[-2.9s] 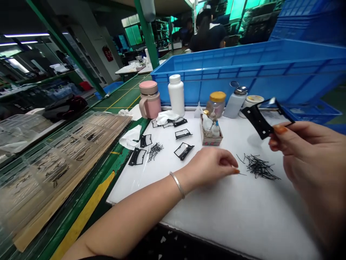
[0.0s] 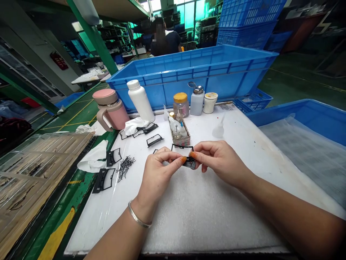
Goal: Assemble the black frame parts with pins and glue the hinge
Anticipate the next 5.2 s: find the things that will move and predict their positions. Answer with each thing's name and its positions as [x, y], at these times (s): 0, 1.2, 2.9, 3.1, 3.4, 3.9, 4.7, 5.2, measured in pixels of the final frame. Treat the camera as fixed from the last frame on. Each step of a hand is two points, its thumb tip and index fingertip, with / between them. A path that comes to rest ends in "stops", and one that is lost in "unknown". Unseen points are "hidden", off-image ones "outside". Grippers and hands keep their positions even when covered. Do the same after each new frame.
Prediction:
left hand: [186, 156]/[186, 159] [184, 156]/[185, 156] [118, 176]/[127, 178] [120, 175]/[127, 179] [130, 167]/[134, 168] [178, 158]/[183, 157] [177, 162]/[183, 161] [177, 163]/[181, 164]
right hand: [190, 154]/[191, 160] [187, 160]/[189, 160] unknown

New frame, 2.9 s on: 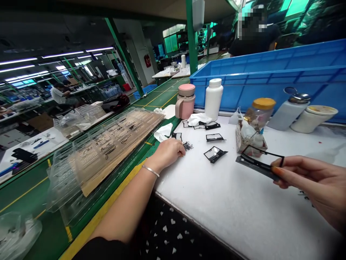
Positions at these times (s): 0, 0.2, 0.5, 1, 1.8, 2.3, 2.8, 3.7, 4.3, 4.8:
black plastic frame with clear window: hidden [259, 162] [258, 163] [266, 159] [262, 163] [261, 163] [270, 166] [266, 164] stops
left hand: [179, 153]/[185, 157] [180, 152]/[184, 158] [194, 149]/[196, 152] [255, 160]/[265, 162] [250, 165]/[258, 167] [248, 165]/[255, 168] [254, 167]/[260, 170] [258, 165]/[251, 163] stops

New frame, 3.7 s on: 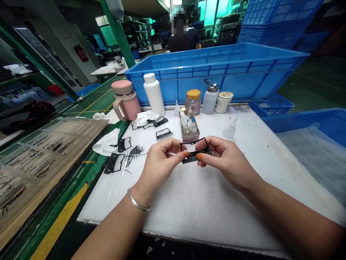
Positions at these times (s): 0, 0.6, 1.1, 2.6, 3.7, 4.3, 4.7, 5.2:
right hand: [195, 155]/[198, 150] [196, 155]/[197, 152] [196, 156]/[196, 153] [195, 155]/[196, 154] [198, 145]/[195, 156] [194, 153]/[195, 158] [196, 153]/[197, 157] [197, 157]/[199, 160]

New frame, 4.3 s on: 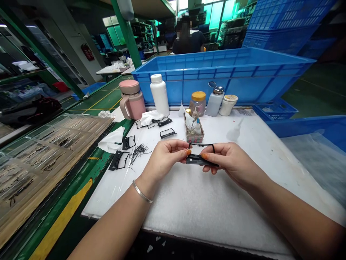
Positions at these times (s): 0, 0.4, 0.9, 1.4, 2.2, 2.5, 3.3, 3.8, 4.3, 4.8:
black plastic frame with clear window: [202, 154] [204, 152] [204, 154] [204, 154] [204, 153] [203, 153] [205, 154] [207, 153] [202, 149] [175, 132]
left hand: [194, 151]/[192, 148] [191, 150]/[192, 149] [190, 155]/[192, 157] [188, 152]/[191, 156] [193, 150]/[190, 145] [194, 150]/[191, 148] [191, 146]/[192, 144] [200, 160]/[206, 152] [190, 151]/[201, 149] [173, 136]/[170, 131]
right hand: [200, 153]/[200, 159] [201, 153]/[202, 157] [202, 158]/[204, 160] [202, 157]/[204, 159] [203, 155]/[203, 158] [200, 153]/[202, 157] [210, 143]/[209, 154] [212, 142]/[209, 152] [217, 137]/[210, 148] [247, 120]/[253, 111]

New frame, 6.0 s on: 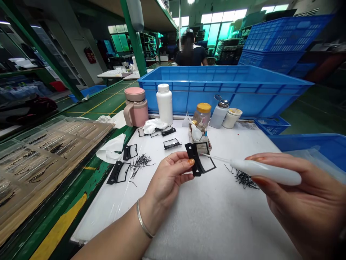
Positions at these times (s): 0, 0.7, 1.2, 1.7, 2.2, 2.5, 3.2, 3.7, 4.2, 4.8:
black plastic frame with clear window: [201, 158] [202, 160] [202, 160] [202, 160] [202, 161] [204, 163] [206, 165] stops
translucent glue squeeze bottle: [265, 171] [254, 176] [249, 176] [248, 176] [250, 177] [254, 176] [252, 171] [253, 172] [253, 172] [244, 173]
left hand: [196, 161]/[193, 156] [198, 162]/[195, 158] [199, 163]/[195, 158] [198, 162]/[195, 159] [198, 162]/[195, 159] [200, 163]/[197, 160] [202, 166]/[199, 162] stops
right hand: [247, 172]/[258, 163] [245, 178]/[250, 170] [242, 179]/[246, 172] [242, 180]/[246, 173] [243, 180]/[247, 172] [247, 177]/[252, 171] [244, 170]/[249, 164] [244, 172]/[251, 165] [244, 172]/[251, 165] [235, 176]/[242, 165]

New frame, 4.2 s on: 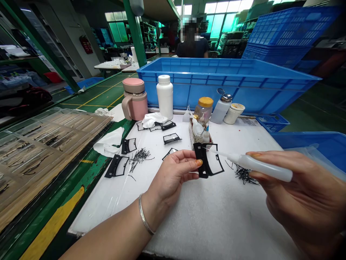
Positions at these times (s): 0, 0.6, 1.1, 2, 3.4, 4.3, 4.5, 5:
black plastic frame with clear window: [208, 160] [209, 161] [207, 159] [176, 134] [197, 147] [194, 146] [183, 138] [176, 135]
translucent glue squeeze bottle: [260, 167] [249, 168] [249, 157] [249, 141] [249, 141] [249, 141] [249, 141] hidden
thin metal needle tool: hidden hidden hidden [194, 121] [217, 137] [233, 134] [254, 117] [200, 128]
left hand: [203, 160]/[200, 157] [204, 161]/[201, 156] [202, 160]/[198, 155] [173, 139]/[170, 134] [188, 152]/[190, 145] [186, 151]/[187, 144] [177, 146]/[175, 138] [172, 138]/[170, 134]
right hand: [248, 167]/[256, 160] [238, 171]/[246, 160] unknown

